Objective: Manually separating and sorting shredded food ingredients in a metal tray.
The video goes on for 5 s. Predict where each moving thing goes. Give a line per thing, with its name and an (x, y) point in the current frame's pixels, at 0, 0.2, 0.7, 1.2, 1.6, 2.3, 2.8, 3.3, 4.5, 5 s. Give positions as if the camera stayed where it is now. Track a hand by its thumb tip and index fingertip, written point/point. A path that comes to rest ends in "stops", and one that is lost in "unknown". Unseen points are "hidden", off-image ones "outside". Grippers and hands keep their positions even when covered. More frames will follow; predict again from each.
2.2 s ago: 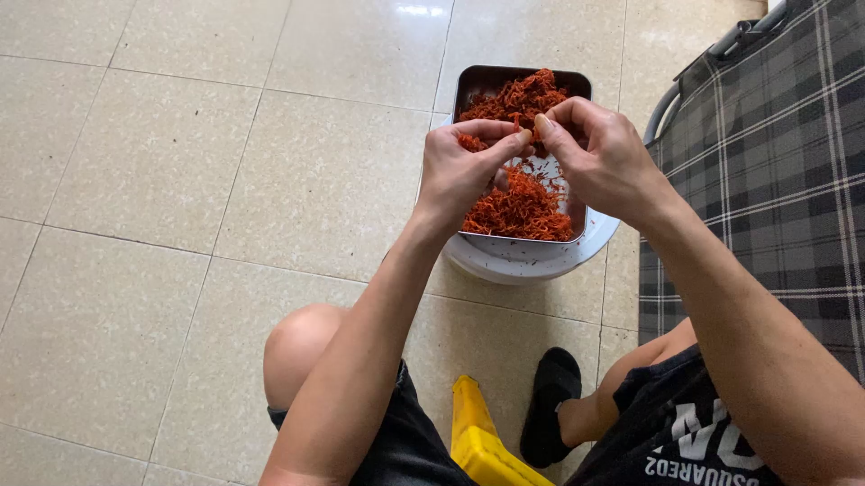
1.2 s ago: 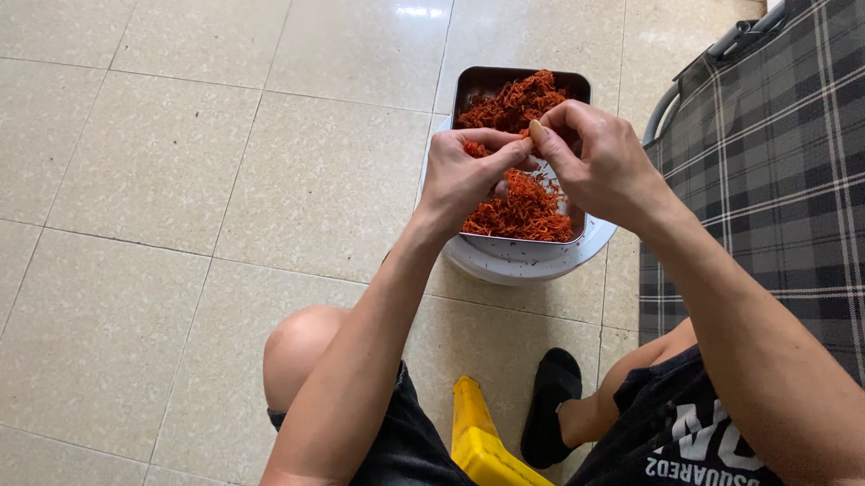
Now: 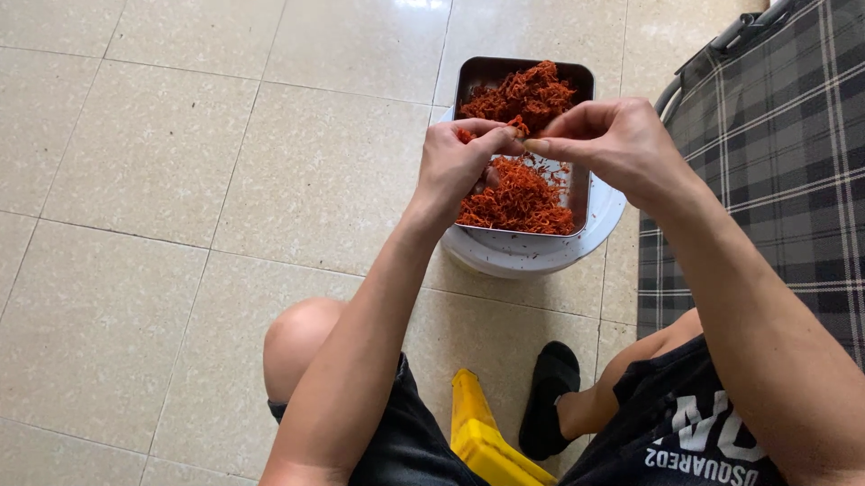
left hand: (506, 132)/(515, 133) (508, 130)/(513, 131) (511, 127)/(516, 129) (515, 128)/(512, 121) (514, 126)/(512, 117) (511, 126)/(511, 114) (511, 121)/(517, 111) (512, 123)/(512, 108) (525, 131)/(533, 130) (511, 123)/(515, 122)
right hand: (542, 145)/(550, 145) (547, 129)/(548, 143) (547, 122)/(540, 143) (551, 124)/(534, 135) (552, 124)/(543, 125) (553, 129)/(551, 120) (555, 119)/(547, 98) (561, 111)/(550, 96) (539, 115)/(541, 123) (567, 96)/(560, 111)

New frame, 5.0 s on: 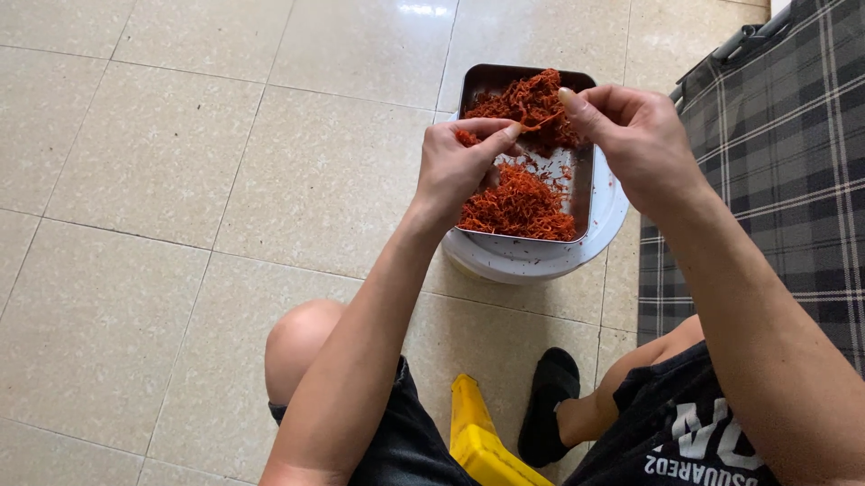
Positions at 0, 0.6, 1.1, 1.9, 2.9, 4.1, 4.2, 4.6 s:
handful of red shredded food: (469, 138) (477, 142) (479, 144) (472, 141) (471, 142) (489, 152) (497, 146) (484, 144)
left hand: (514, 128)/(517, 127) (523, 133)/(530, 132) (528, 136)/(535, 137) (515, 128)/(518, 128) (505, 127)/(509, 148) (488, 100)/(522, 122) (495, 97)/(525, 121) (530, 131)/(531, 120)
right hand: (570, 103)/(562, 117) (548, 129)/(541, 129) (545, 122)/(539, 134) (554, 119)/(554, 137) (554, 138)/(554, 144) (512, 138)/(508, 149) (524, 132)/(514, 137) (549, 117)/(536, 131)

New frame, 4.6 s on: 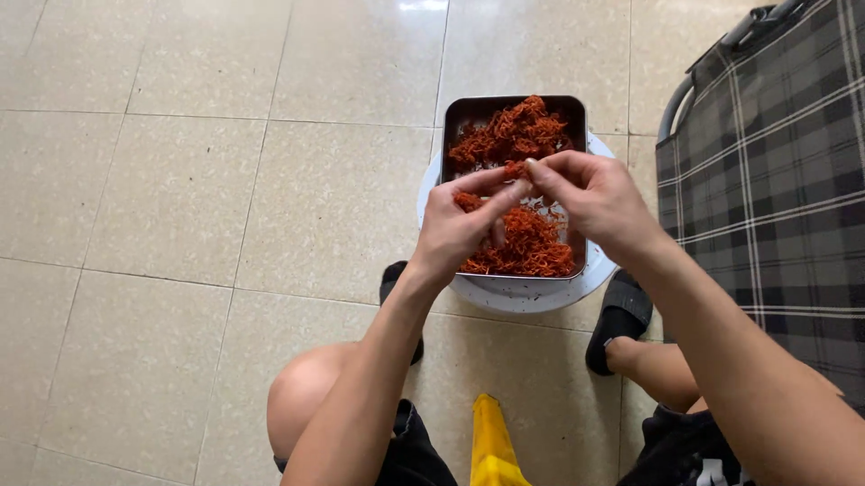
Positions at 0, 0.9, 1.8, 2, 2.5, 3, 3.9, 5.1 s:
handful of red shredded food: (472, 201) (466, 200) (459, 202) (461, 202) (457, 202) (459, 205) (443, 196) (465, 207)
left hand: (517, 191)/(519, 172) (480, 187)/(497, 183) (510, 201)/(513, 190) (509, 194)/(517, 181) (497, 189)/(507, 182) (500, 192)/(512, 189) (481, 180)/(488, 177) (503, 188)/(513, 181)
right hand: (538, 170)/(526, 180) (533, 172)/(528, 172) (543, 163)/(535, 173) (529, 173)/(520, 179) (550, 153)/(537, 172) (522, 174)/(518, 178) (533, 175)/(526, 186) (519, 180)/(517, 190)

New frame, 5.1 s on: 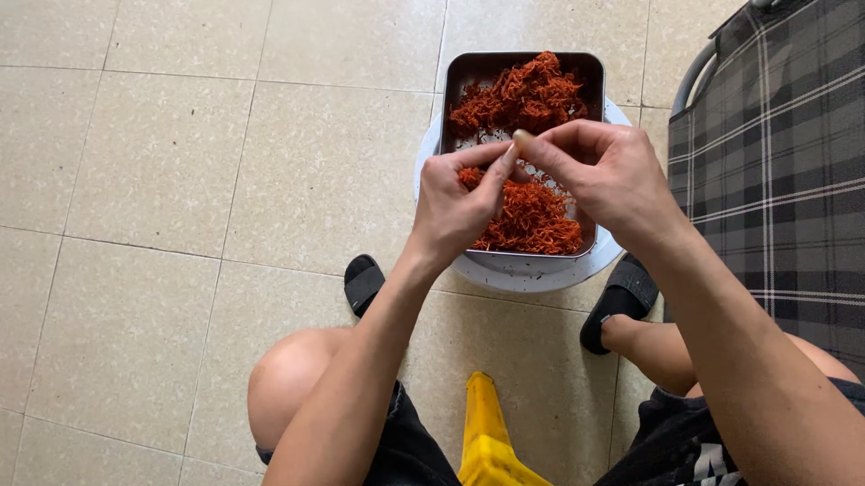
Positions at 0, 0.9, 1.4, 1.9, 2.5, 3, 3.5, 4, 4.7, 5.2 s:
right hand: (531, 146)/(529, 156) (538, 142)/(531, 146) (541, 147)/(534, 140) (539, 139)/(534, 152) (535, 141)/(525, 152) (545, 134)/(530, 147) (529, 146)/(530, 150) (531, 144)/(531, 154) (527, 147)/(528, 145) (544, 131)/(549, 140)

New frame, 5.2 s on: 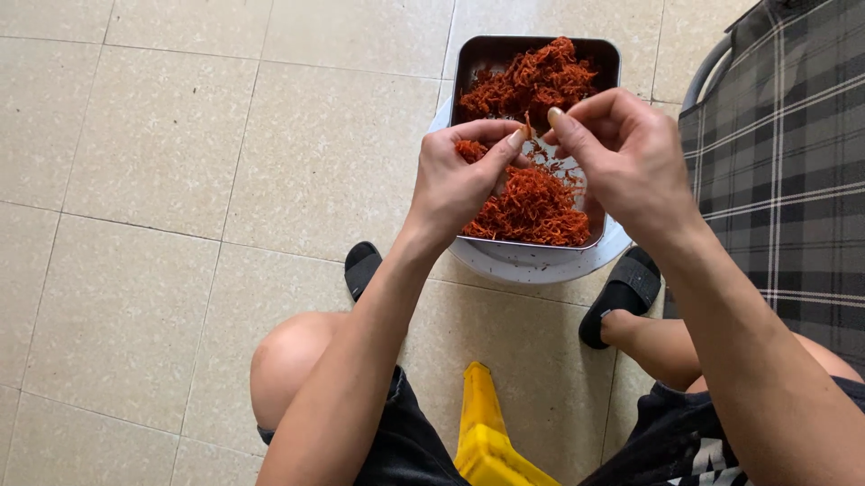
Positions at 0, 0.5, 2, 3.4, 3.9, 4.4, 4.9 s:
handful of red shredded food: (472, 150) (472, 149) (488, 160) (485, 161) (478, 157) (484, 172) (475, 151)
left hand: (521, 135)/(527, 130) (520, 134)/(526, 129) (532, 146)/(540, 136) (524, 165)/(511, 171) (521, 148)/(522, 175) (480, 106)/(520, 110) (526, 151)/(536, 134)
right hand: (559, 119)/(562, 129) (566, 115)/(549, 121) (545, 125)/(543, 137) (548, 158)/(569, 155) (560, 129)/(558, 144) (515, 180)/(501, 162) (548, 130)/(550, 128)

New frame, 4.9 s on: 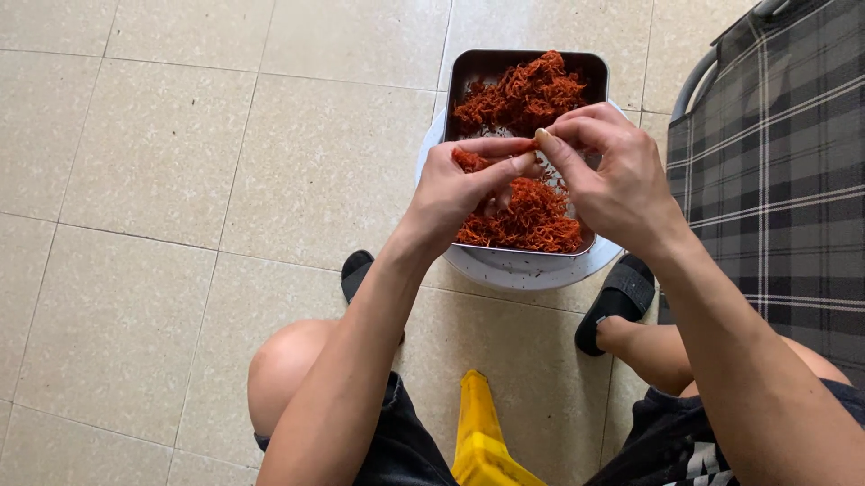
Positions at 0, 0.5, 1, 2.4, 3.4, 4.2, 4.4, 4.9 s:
handful of red shredded food: (472, 161) (471, 162) (469, 161) (472, 164) (464, 158) (469, 165) (472, 168) (532, 299)
left hand: (521, 161)/(530, 144) (524, 160)/(531, 155) (521, 159)/(527, 151) (520, 157)/(529, 151) (516, 151)/(528, 147) (524, 152)/(535, 142) (525, 157)/(536, 145) (574, 290)/(579, 279)
right hand: (542, 141)/(544, 139) (545, 138)/(542, 149) (541, 140)/(540, 141) (544, 136)/(541, 151) (541, 144)/(542, 140) (564, 115)/(549, 145) (552, 136)/(544, 141) (584, 273)/(581, 276)

